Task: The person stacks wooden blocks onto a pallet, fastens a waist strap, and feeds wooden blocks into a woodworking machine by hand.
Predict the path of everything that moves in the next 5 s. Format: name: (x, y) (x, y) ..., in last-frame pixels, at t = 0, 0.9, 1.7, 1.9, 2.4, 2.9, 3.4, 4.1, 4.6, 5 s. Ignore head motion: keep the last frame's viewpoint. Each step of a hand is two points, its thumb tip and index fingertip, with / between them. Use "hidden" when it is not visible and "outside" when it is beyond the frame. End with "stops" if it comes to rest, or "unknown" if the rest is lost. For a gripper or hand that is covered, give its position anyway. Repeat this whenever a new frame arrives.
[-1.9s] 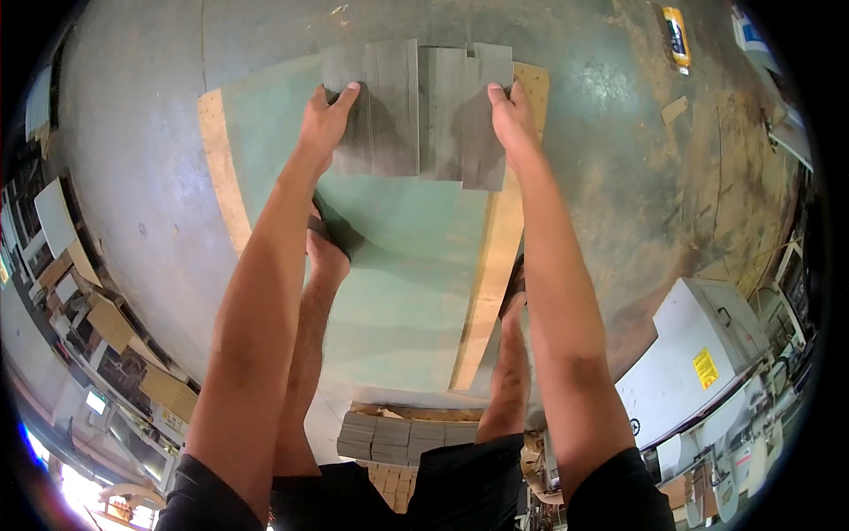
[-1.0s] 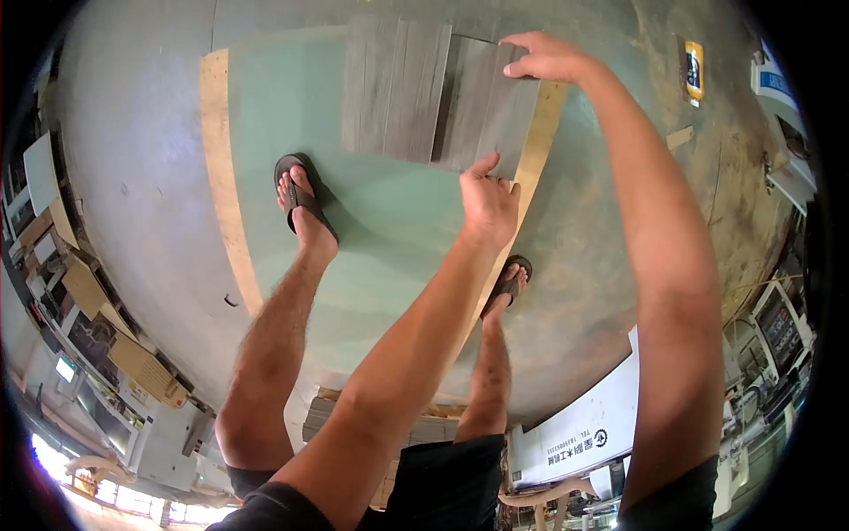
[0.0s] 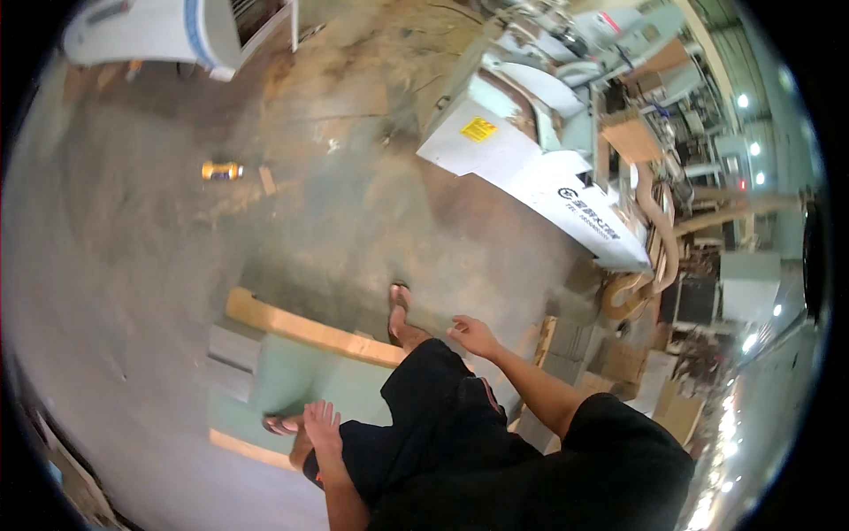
stack of grey wood-grain boards: (631, 137) (631, 137) (616, 146) (623, 142) (620, 143) (576, 207) (431, 330) (296, 450) (272, 425) (248, 405)
left hand: (304, 408)/(313, 403) (473, 148)/(455, 172) (601, 105)/(582, 119) (614, 101)/(593, 107) (611, 105)/(588, 117) (555, 210)/(537, 201) (386, 399)/(380, 367) (275, 488)/(284, 466) (241, 423)/(251, 420) (218, 395)/(228, 392)
right hand: (449, 332)/(455, 321) (610, 214)/(594, 212) (638, 160)/(617, 160) (646, 151)/(624, 150) (641, 134)/(617, 140) (581, 205)/(569, 165) (416, 250)/(406, 277) (264, 395)/(275, 390) (287, 400)/(283, 398) (269, 393)/(264, 392)

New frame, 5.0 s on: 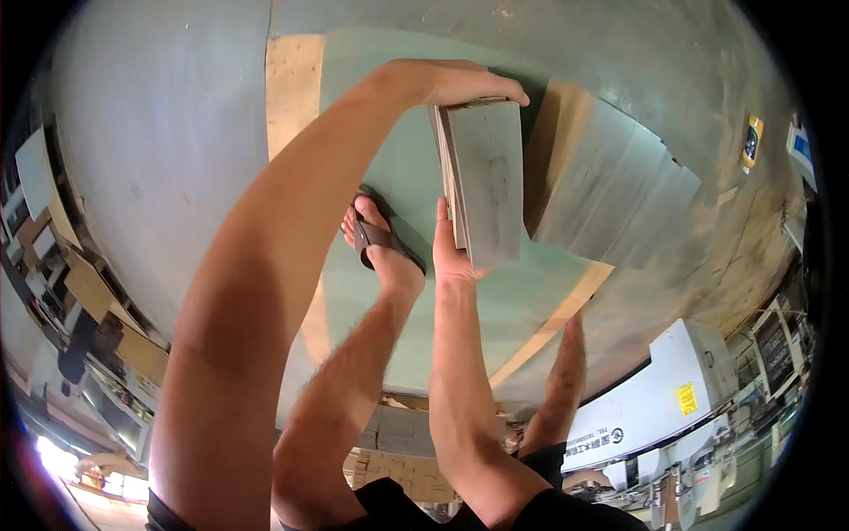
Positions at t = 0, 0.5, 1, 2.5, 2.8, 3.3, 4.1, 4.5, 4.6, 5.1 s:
stack of grey wood-grain boards: (486, 183) (521, 162) (505, 161) (528, 155) (519, 157) (546, 148) (581, 178) (572, 190) stops
left hand: (526, 105)/(492, 99) (566, 26)/(527, 23) (483, 83)/(498, 110) (446, 216)/(497, 175) (440, 219)/(489, 175) (365, 223)/(399, 190) (519, 132)/(462, 117) (458, 377)/(431, 334) (396, 461)/(391, 441) (522, 488)/(528, 470)
right hand: (508, 218)/(496, 194) (520, 215)/(508, 182) (658, 291)/(640, 266) (527, 54)/(520, 68) (523, 54)/(520, 63) (492, 151)/(570, 118) (639, 198)/(663, 185) (681, 367)/(679, 366) (663, 379)/(660, 378) (710, 329)/(706, 312)

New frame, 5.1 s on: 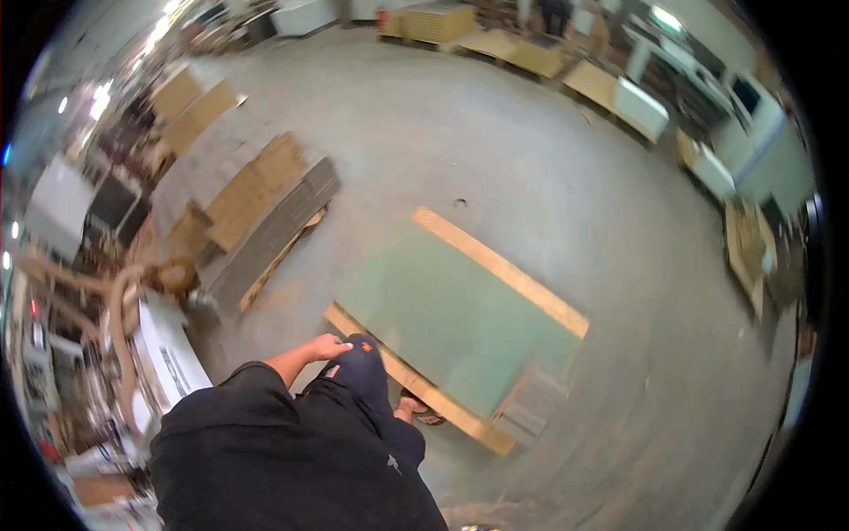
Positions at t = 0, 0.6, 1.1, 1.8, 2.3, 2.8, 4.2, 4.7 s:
thick stack of grey wood-grain boards: hidden (225, 227) (225, 227) (225, 227) (227, 230) (215, 233) (166, 271) (152, 368)
left hand: (353, 347)/(342, 351) (234, 381)/(245, 391) (226, 376)/(239, 387) (190, 320)/(203, 331) (204, 277)/(214, 284) (213, 257)/(221, 263) (165, 289)/(185, 298) (154, 393)/(176, 391)
right hand: (414, 498)/(418, 494) (407, 394)/(411, 395) (339, 323)/(352, 329) (249, 236)/(262, 244) (253, 246)/(260, 249) (242, 249)/(242, 254) unknown

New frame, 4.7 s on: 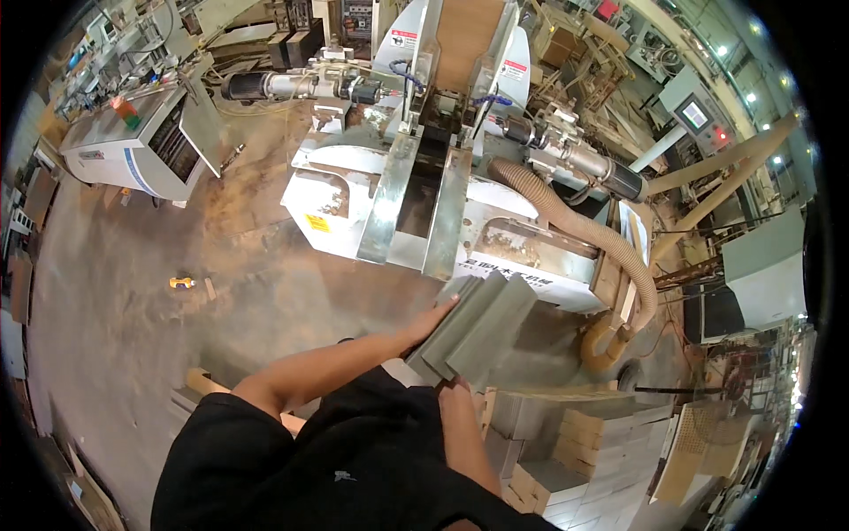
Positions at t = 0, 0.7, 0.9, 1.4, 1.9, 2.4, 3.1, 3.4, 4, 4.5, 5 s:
thick stack of grey wood-grain boards: (480, 328) (447, 231) (451, 221) (436, 210) (429, 216) (421, 212) (407, 222) (405, 241) (415, 227) stops
left hand: (454, 299)/(448, 308) (428, 205)/(438, 238) (434, 197)/(439, 234) (430, 187)/(426, 222) (387, 180)/(389, 203) (358, 190)/(380, 214) (356, 192)/(393, 214) (352, 208)/(383, 226) (315, 204)/(358, 220) (358, 364)/(360, 367) (398, 352)/(392, 360)

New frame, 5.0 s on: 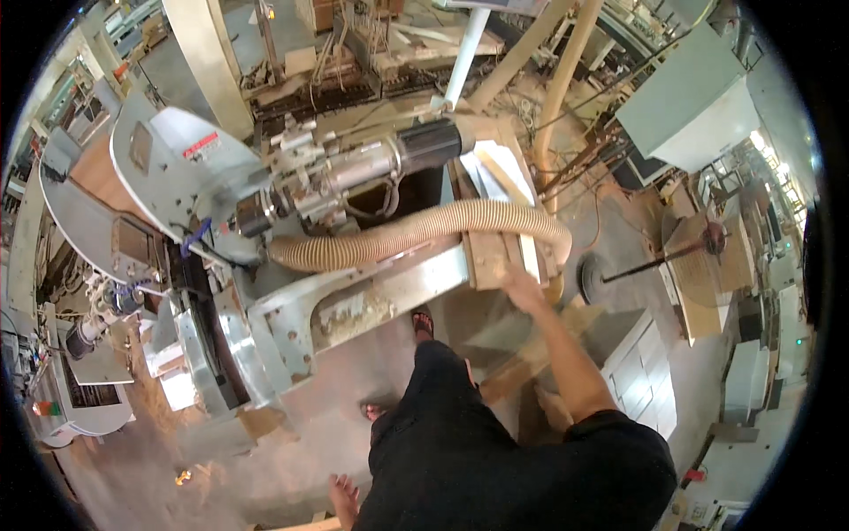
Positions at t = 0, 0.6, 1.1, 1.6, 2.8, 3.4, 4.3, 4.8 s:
left hand: (327, 478)/(333, 477) (357, 403)/(357, 414) (400, 422)/(403, 424) (518, 433)/(513, 436) (519, 483)/(511, 475) (526, 476)/(518, 474) (468, 451)/(458, 443) (505, 474)/(485, 472)
right hand: (496, 286)/(499, 270) (510, 26)/(524, 14) (518, 26)/(523, 7) (462, 209)/(451, 211) (517, 378)/(509, 371) (517, 366)/(505, 358) (465, 410)/(437, 426) (431, 404)/(421, 405)

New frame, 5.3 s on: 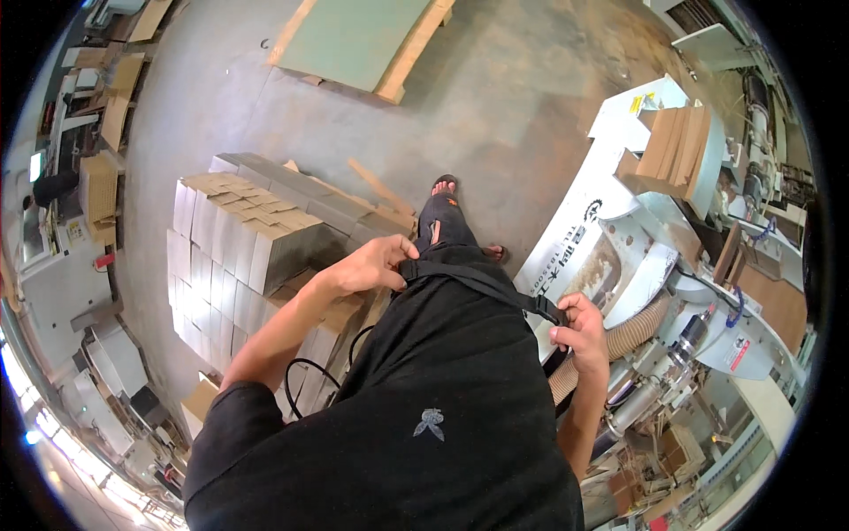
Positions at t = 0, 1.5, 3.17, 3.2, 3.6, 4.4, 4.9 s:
left hand: (404, 286)/(414, 265) (456, 219)/(461, 210) (450, 244)/(471, 250) (450, 243)/(470, 250) (443, 254)/(444, 259) (434, 232)/(435, 238) (439, 247)/(443, 232)
right hand: (553, 331)/(560, 306) (508, 290)/(512, 255) (499, 239)/(511, 249) (499, 239)/(510, 249) (505, 244)/(511, 254) (438, 262)/(449, 235) (491, 261)/(492, 268)

